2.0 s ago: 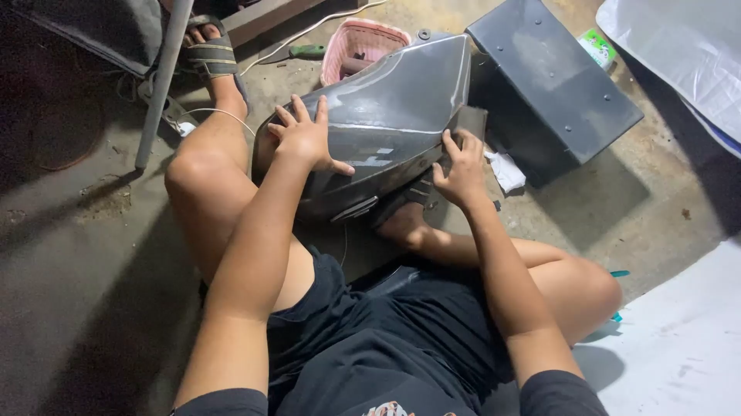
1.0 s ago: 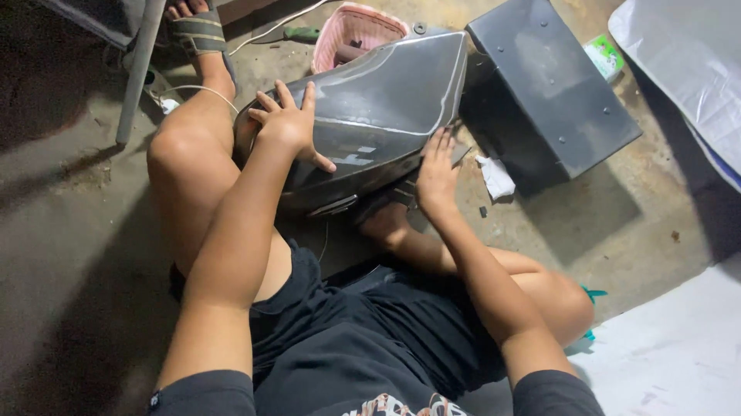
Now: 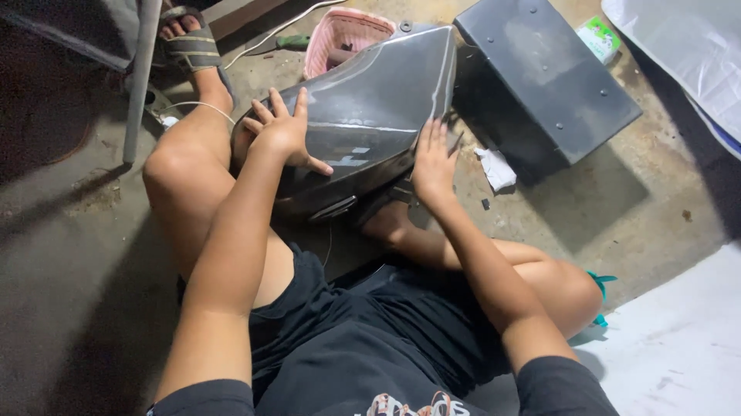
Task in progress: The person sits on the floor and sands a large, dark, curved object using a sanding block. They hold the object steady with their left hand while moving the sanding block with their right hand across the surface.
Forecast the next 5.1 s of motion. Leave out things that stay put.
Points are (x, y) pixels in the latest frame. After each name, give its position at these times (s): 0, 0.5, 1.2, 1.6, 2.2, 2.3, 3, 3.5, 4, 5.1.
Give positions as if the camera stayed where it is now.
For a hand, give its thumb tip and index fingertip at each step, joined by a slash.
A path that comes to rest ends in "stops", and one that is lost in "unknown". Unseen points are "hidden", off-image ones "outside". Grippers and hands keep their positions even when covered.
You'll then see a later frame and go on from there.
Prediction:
brown sandpaper sheet: (443, 140) (435, 145) (450, 139) (437, 143) (434, 144) (426, 146) (445, 132) (436, 137) (437, 136) (482, 117)
left hand: (331, 176)/(299, 89) (348, 150)/(304, 91) (340, 168)/(316, 113) (341, 163)/(321, 113) (343, 160)/(323, 113) (344, 159)/(323, 113) (340, 156)/(319, 114) (340, 150)/(320, 107) stops
right hand: (427, 158)/(429, 121) (421, 169)/(423, 128) (435, 165)/(438, 123) (419, 177)/(422, 127) (414, 177)/(421, 128) (406, 188)/(413, 134) (427, 147)/(434, 115) (415, 154)/(421, 124) (415, 157)/(419, 124) (508, 119)/(498, 111)

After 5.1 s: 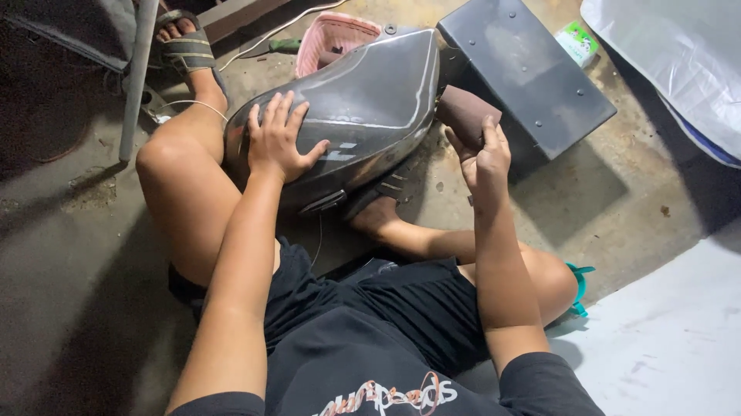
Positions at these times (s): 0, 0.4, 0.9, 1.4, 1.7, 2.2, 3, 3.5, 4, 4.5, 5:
brown sandpaper sheet: (467, 113) (464, 116) (456, 119) (440, 116) (438, 111) (434, 112) (410, 131) (420, 121) (409, 121) (408, 131) (416, 120)
right hand: (491, 115)/(482, 108) (481, 118)/(477, 114) (449, 131)/(455, 118) (425, 157)/(430, 111) (420, 153)/(428, 106) (413, 160)/(422, 106) (394, 182)/(395, 127) (399, 173)/(408, 114) (401, 155)/(392, 119) (401, 168)/(394, 125) (401, 172)/(401, 115)

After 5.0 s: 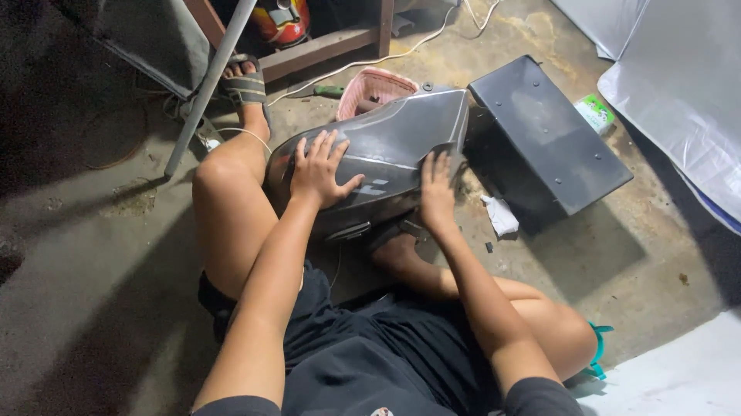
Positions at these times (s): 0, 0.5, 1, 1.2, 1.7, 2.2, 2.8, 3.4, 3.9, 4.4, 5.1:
brown sandpaper sheet: (443, 161) (432, 174) (451, 162) (428, 176) (447, 163) (430, 176) (431, 174) (446, 165) (421, 171) (447, 157) (439, 160)
right hand: (424, 207)/(430, 155) (424, 204)/(419, 169) (435, 200)/(442, 152) (417, 216)/(418, 172) (420, 211)/(436, 156) (413, 222)/(418, 171) (422, 209)/(421, 169) (435, 197)/(436, 158) (414, 209)/(409, 169) (426, 204)/(437, 151) (426, 201)/(429, 156)

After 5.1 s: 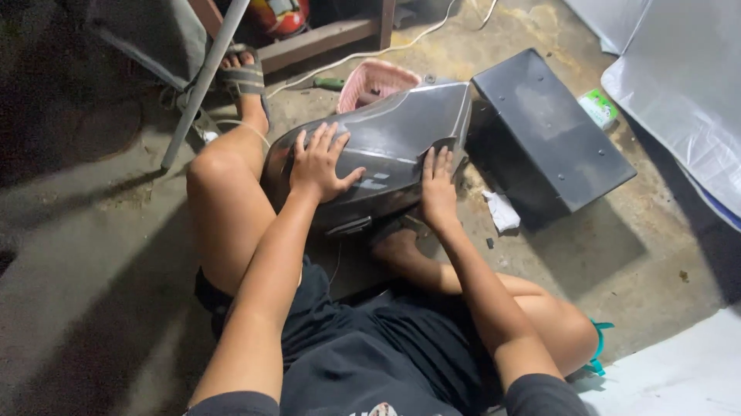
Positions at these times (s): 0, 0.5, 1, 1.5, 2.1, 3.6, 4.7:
brown sandpaper sheet: (441, 155) (413, 174) (448, 155) (403, 190) (432, 176) (419, 177) (429, 164)
right hand: (428, 197)/(432, 151) (411, 213)/(402, 171) (431, 205)/(439, 149) (402, 239)/(392, 186) (403, 231)/(414, 176) (396, 227)/(412, 174) (395, 182)/(428, 151)

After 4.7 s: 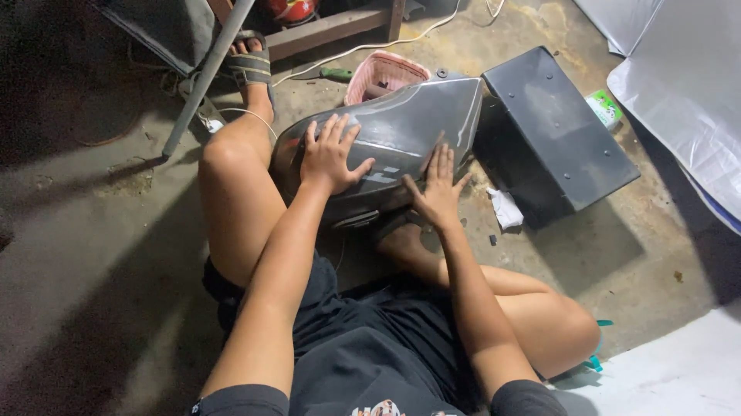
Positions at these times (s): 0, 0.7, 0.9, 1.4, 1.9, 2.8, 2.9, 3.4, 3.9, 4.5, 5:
brown sandpaper sheet: (437, 159) (425, 155) (396, 185) (426, 161) (434, 159) (412, 176) (451, 153) (448, 152) (451, 151) (435, 155) (441, 150)
right hand: (403, 177)/(435, 147) (389, 183)/(422, 149) (357, 217)/(394, 173) (385, 185)/(423, 152) (391, 180)/(433, 154) (375, 198)/(409, 159) (415, 168)/(449, 144) (412, 171)/(436, 148) (427, 163)/(439, 145) (413, 158)/(424, 138) (424, 161)/(442, 133)

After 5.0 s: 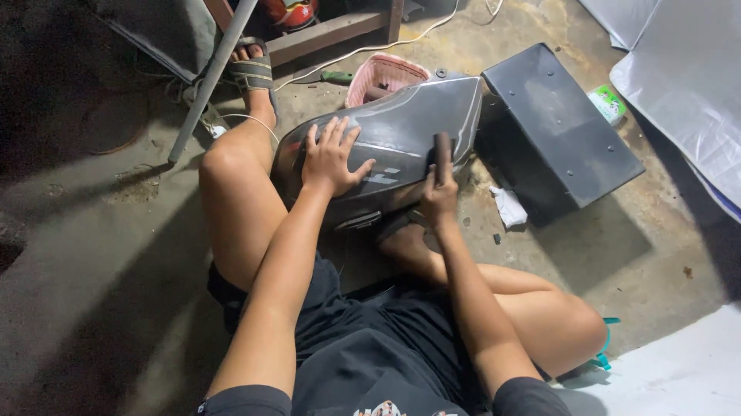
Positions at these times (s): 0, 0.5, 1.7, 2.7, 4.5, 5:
brown sandpaper sheet: (442, 154) (398, 175) (422, 164) (404, 178) (424, 170) (438, 167)
right hand: (425, 165)/(443, 136) (388, 197)/(390, 166) (413, 186)/(419, 148) (391, 195)/(401, 166) (420, 190)/(428, 171) (423, 178)/(437, 160)

